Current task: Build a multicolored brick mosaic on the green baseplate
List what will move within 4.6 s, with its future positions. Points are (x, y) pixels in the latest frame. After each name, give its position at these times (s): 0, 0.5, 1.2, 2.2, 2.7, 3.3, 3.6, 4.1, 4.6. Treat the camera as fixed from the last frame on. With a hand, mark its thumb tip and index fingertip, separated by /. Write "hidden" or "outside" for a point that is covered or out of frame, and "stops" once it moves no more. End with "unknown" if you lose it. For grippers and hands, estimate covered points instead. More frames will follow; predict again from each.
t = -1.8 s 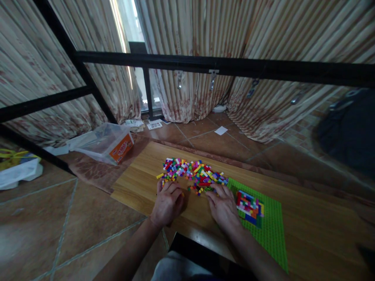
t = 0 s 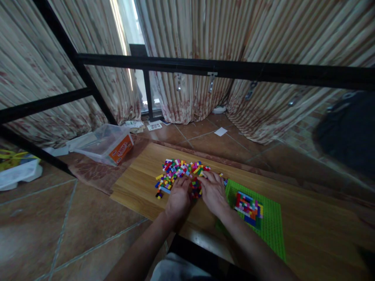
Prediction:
left hand: (186, 192)/(194, 183) (188, 190)/(195, 177) (188, 182)/(192, 175) (193, 194)/(203, 185) (195, 198)/(205, 185) (200, 200)/(204, 190) (202, 200)/(205, 194) stops
right hand: (203, 184)/(197, 179) (199, 185)/(196, 184) (199, 194)/(196, 190) (210, 194)/(206, 192) (206, 197)/(203, 195) (232, 217)/(226, 215) (269, 225)/(259, 217) (257, 214)/(250, 211) (261, 213)/(255, 209)

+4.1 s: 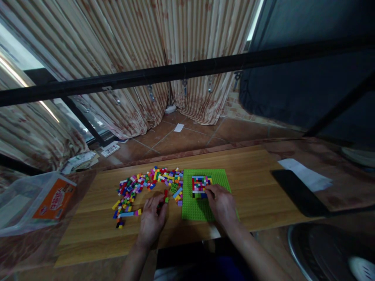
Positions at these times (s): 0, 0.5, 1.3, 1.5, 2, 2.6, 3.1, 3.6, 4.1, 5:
small lime green brick: (167, 200) (167, 200) (167, 200) (167, 200) (167, 200) (168, 201) (173, 200) (217, 188) (214, 185) (215, 184)
left hand: (165, 204)/(166, 199) (165, 204)/(166, 199) (165, 205)/(166, 200) (165, 205)/(166, 200) (162, 207)/(166, 200) (160, 209)/(165, 199) (166, 206)/(169, 199) (169, 209)/(174, 203) (165, 206)/(166, 198) (164, 204)/(164, 196)
right hand: (208, 189)/(205, 190) (210, 188)/(207, 186) (209, 187)/(208, 183) (209, 190)/(210, 184) (221, 193)/(221, 190) (169, 204)/(164, 203) (174, 204)/(169, 204) (217, 188)/(218, 188) (214, 185)/(214, 184) (216, 183)/(215, 184)

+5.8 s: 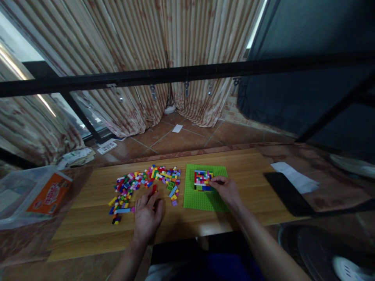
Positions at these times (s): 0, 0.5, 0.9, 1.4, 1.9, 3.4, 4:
green baseplate with brick mosaic: (206, 187) (206, 187) (206, 187) (206, 187) (206, 187) (213, 195) (211, 193)
left hand: (160, 202)/(159, 194) (160, 201)/(159, 194) (160, 201)/(159, 194) (160, 201)/(159, 193) (161, 201)/(159, 194) (157, 209)/(152, 192) (159, 209)/(161, 197)
right hand: (208, 182)/(210, 182) (212, 181)/(212, 181) (211, 179)/(212, 180) (209, 179)/(211, 180) (213, 173)/(212, 180) (205, 191)/(199, 180) (180, 193)/(175, 193)

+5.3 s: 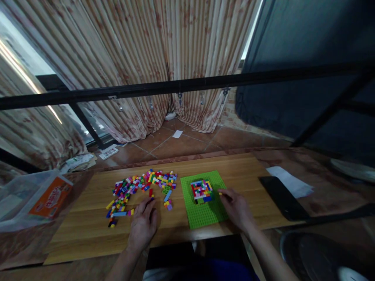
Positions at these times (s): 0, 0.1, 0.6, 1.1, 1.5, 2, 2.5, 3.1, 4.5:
small orange brick: (220, 194) (219, 193) (213, 190) (212, 190) (214, 189) (213, 187) hidden hidden hidden
right hand: (223, 195)/(217, 192) (220, 194)/(215, 192) (215, 191)/(210, 190) (216, 192)/(211, 188) (216, 192)/(212, 186) (214, 188)/(212, 185) (213, 189)/(212, 185) (179, 207)/(173, 206) (216, 197)/(216, 197)

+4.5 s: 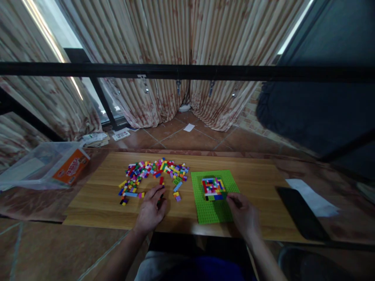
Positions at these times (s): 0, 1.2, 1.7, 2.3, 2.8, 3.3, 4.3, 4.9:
small yellow brick: (176, 194) (176, 194) (176, 194) (176, 194) (176, 194) (175, 196) (168, 199) (165, 198)
left hand: (165, 200)/(167, 191) (165, 200)/(167, 191) (165, 200)/(167, 191) (164, 201)/(167, 191) (163, 204)/(167, 189) (164, 205)/(168, 190) (166, 202)/(167, 202) (165, 201)/(166, 202)
right hand: (229, 197)/(227, 197) (228, 190)/(227, 190) (225, 189)/(224, 190) (229, 190)/(228, 190) (177, 202)/(175, 194) (175, 198)/(173, 195) (171, 200)/(166, 199) (174, 198)/(169, 198)

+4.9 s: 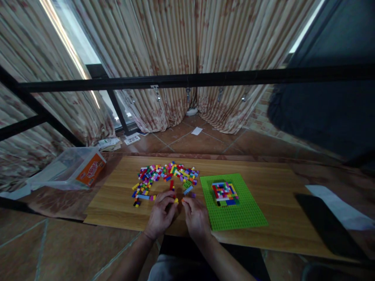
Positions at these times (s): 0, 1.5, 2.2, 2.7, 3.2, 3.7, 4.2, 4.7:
small purple brick: (182, 201) (233, 197) (232, 198) hidden hidden hidden hidden hidden
right hand: (185, 202)/(180, 202) (236, 196)/(236, 194) (235, 196)/(235, 194) (210, 208)/(205, 202) (182, 203)/(177, 204) (182, 204)/(178, 208) (181, 202)/(177, 207) (190, 203)/(185, 202)

